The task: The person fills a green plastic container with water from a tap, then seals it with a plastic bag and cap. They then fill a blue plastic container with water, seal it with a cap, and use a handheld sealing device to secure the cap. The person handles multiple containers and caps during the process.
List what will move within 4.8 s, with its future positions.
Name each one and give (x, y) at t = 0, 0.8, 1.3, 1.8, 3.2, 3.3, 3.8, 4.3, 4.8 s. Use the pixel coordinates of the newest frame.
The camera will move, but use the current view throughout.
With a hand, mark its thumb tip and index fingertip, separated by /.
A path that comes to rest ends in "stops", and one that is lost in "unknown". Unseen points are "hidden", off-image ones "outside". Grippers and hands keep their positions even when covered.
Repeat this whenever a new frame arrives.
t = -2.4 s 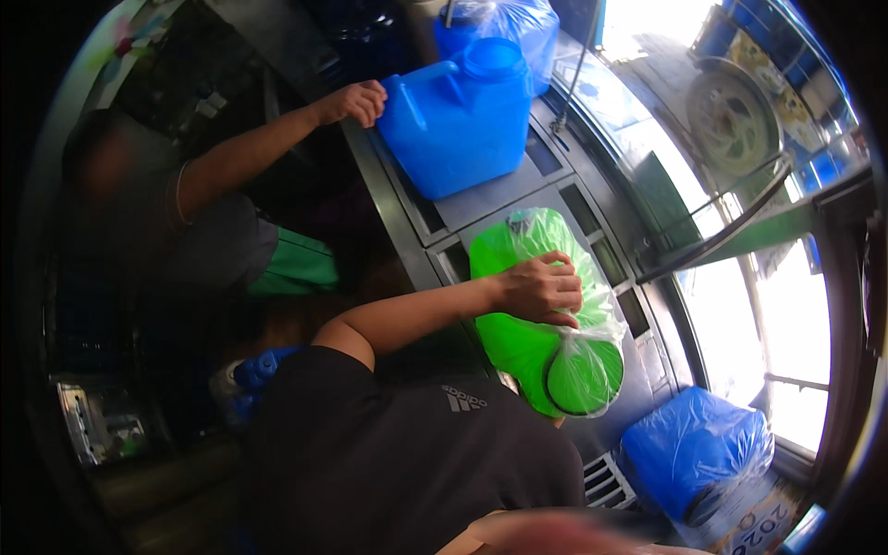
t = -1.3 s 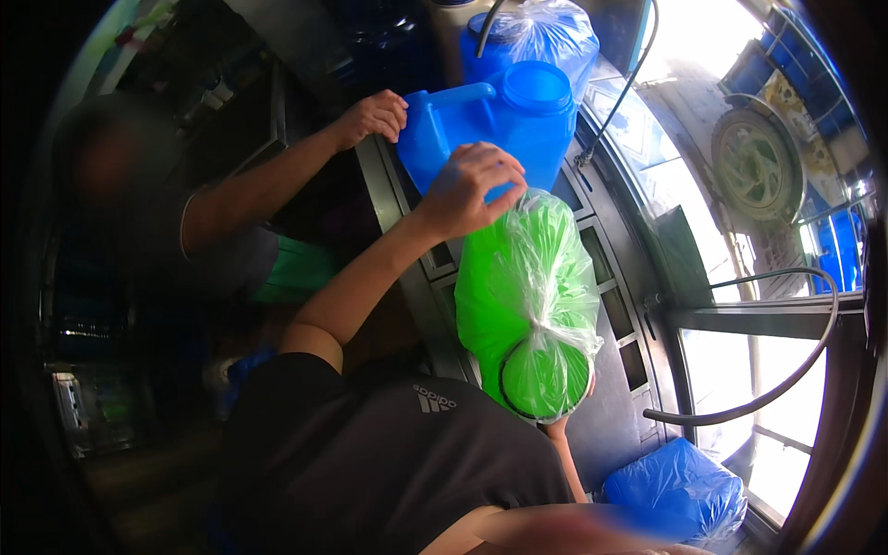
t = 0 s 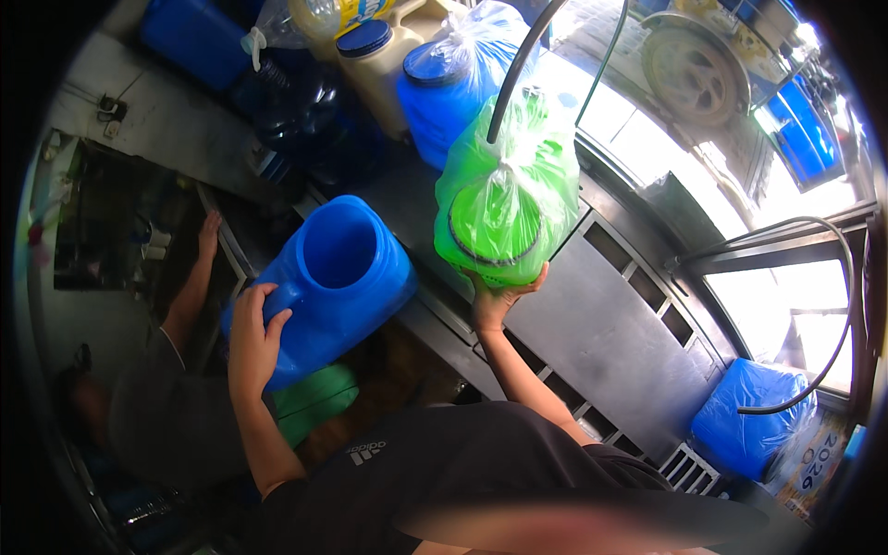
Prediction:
open blue jerrycan: (322, 289) (474, 360) (638, 422) (642, 464) (619, 502) (618, 508) (593, 491) stops
left hand: (287, 308)/(274, 287) (462, 394)/(473, 375) (648, 447)/(665, 439) (658, 484)/(677, 481) (584, 467)/(605, 450) (591, 477)/(614, 456) (604, 492)/(656, 471) (611, 492)/(643, 477) (609, 491)/(640, 477)
right hand: (472, 264)/(548, 265) (589, 331)/(569, 320) (682, 466)/(678, 442) (683, 490)/(682, 473) unknown

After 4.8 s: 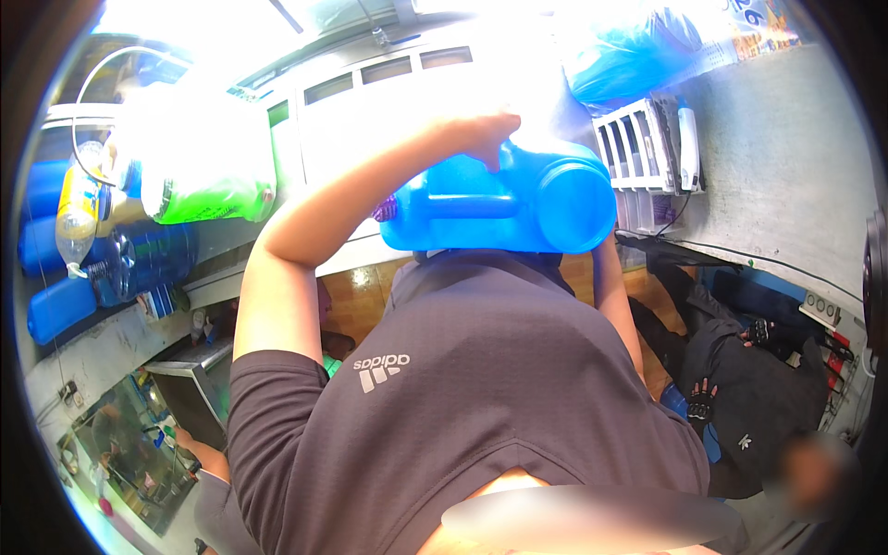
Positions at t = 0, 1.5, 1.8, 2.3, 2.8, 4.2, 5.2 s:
open blue jerrycan: (497, 197) (337, 118) (333, 93) (327, 83) (339, 79) (346, 95) (363, 130)
left hand: (493, 173)/(506, 137) (310, 58)/(328, 70) (310, 46)/(327, 59) (313, 44)/(329, 58) (316, 29)/(334, 50) (274, 41)/(292, 42) (518, 268)/(526, 265)

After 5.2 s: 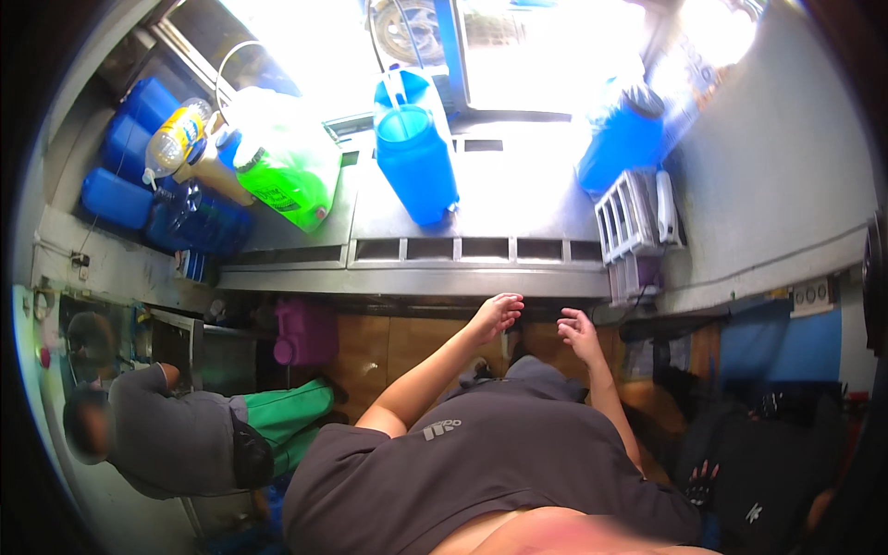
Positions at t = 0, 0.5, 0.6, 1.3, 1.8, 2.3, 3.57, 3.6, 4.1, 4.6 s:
dark hand towel: hidden hidden hidden (664, 342) (679, 349) (685, 349) (695, 332) stops
left hand: (513, 297)/(520, 298) (564, 316)/(568, 316) (588, 318)/(591, 319) (649, 348)/(648, 346) (679, 359)/(664, 338) (684, 357)/(677, 350) (550, 357)/(549, 358) (539, 360)/(538, 361) (469, 331)/(472, 329) (496, 315)/(502, 314)
right hand: (562, 324)/(564, 310) (650, 343)/(656, 336) (654, 348)/(658, 341) (675, 322)/(676, 318) (672, 363)/(672, 360) (673, 366)/(663, 366) (659, 287)/(658, 279) (657, 283)/(656, 274) (653, 266)/(658, 264) (670, 303)/(670, 298)

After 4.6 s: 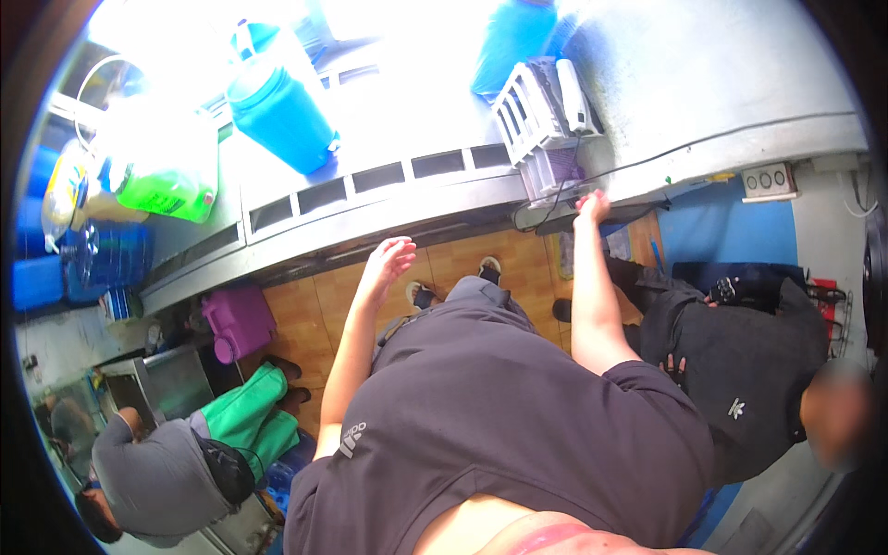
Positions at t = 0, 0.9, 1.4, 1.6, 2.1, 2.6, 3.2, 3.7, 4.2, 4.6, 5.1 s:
purple shrink seal: hidden hidden hidden hidden hidden (563, 187) (367, 153) (360, 166) (355, 158) (341, 168) (344, 167)
left hand: (403, 245)/(409, 242) (446, 218)/(453, 219) (424, 228)/(431, 227) (391, 247)/(397, 244) (387, 222)/(395, 223) (359, 170)/(366, 174) (361, 156)/(364, 155) (355, 167)/(355, 170) (350, 166)/(350, 168) (336, 174)/(344, 176) (336, 164)/(344, 169)
right hand: (589, 192)/(589, 188) (560, 178)/(564, 168) (546, 179)/(550, 171) (546, 183)/(549, 176) (554, 183)/(564, 174) (555, 191)/(560, 190) (371, 150)/(370, 153) (373, 163)/(374, 165) (363, 156)/(366, 154) (337, 169)/(344, 156) (348, 169)/(348, 149)

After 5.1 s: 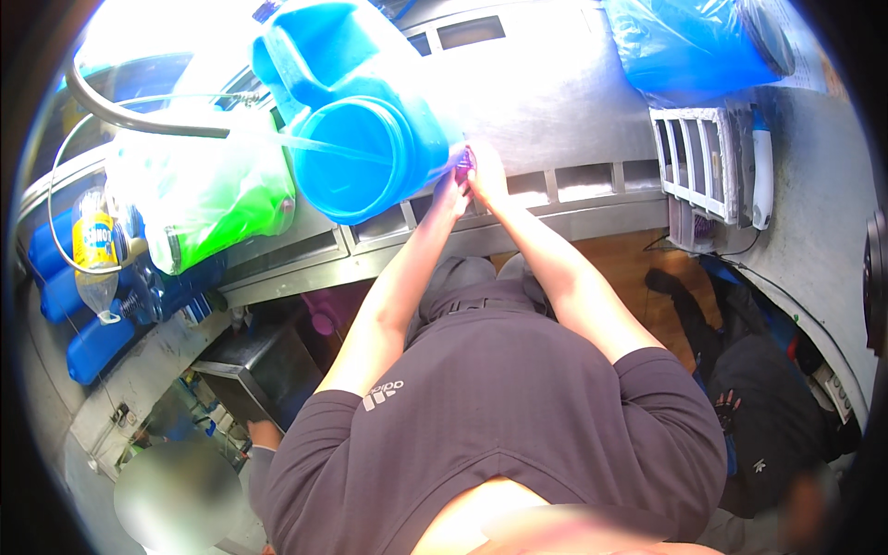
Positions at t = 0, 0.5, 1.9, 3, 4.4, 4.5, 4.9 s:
white heat gun with blue tip: (762, 172) (762, 172) (756, 164) (531, 174) (515, 174) (515, 174) (512, 182)
right hand: (470, 170)/(468, 144) (469, 162)/(466, 148) (745, 194)/(763, 189) (556, 180)/(549, 179) (539, 179)/(531, 178) (538, 178)/(530, 178) (533, 191)/(527, 187)

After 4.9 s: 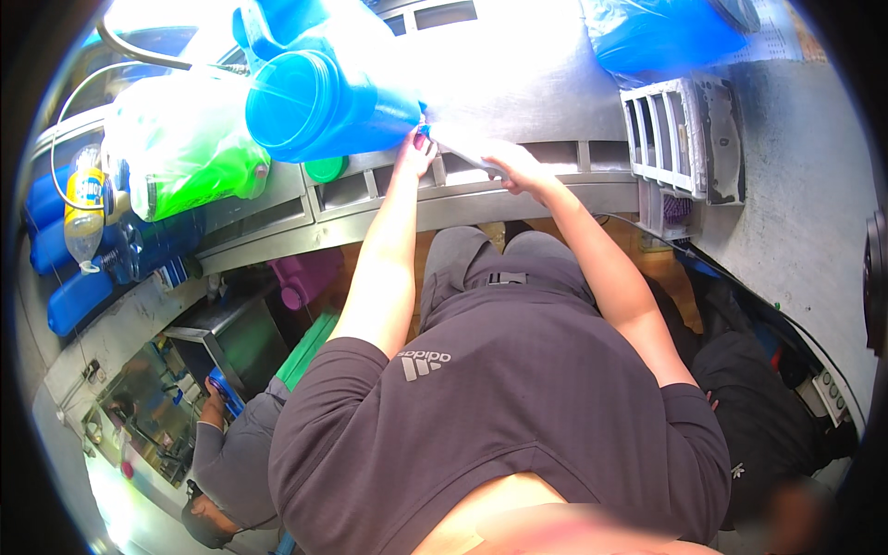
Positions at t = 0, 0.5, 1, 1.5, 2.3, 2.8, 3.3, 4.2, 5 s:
white heat gun with blue tip: (465, 148) (469, 155) (463, 147) (464, 158) (427, 189) (498, 236) (535, 220) (659, 258) (727, 125)
left hand: (416, 123)/(418, 121) (415, 124)/(417, 120) (415, 122)/(419, 122) (410, 145)/(416, 137) (381, 202)/(390, 196) (500, 225)/(512, 249) (517, 245)/(538, 229) (632, 289)/(649, 277) (556, 220)/(562, 201)
right hand: (483, 155)/(480, 154) (482, 163)/(481, 159) (478, 166)/(475, 156) (475, 172)/(478, 162) (414, 217)/(419, 208) (471, 265)/(507, 241) (504, 265)/(544, 262) (616, 285)/(650, 282) (716, 151)/(741, 147)

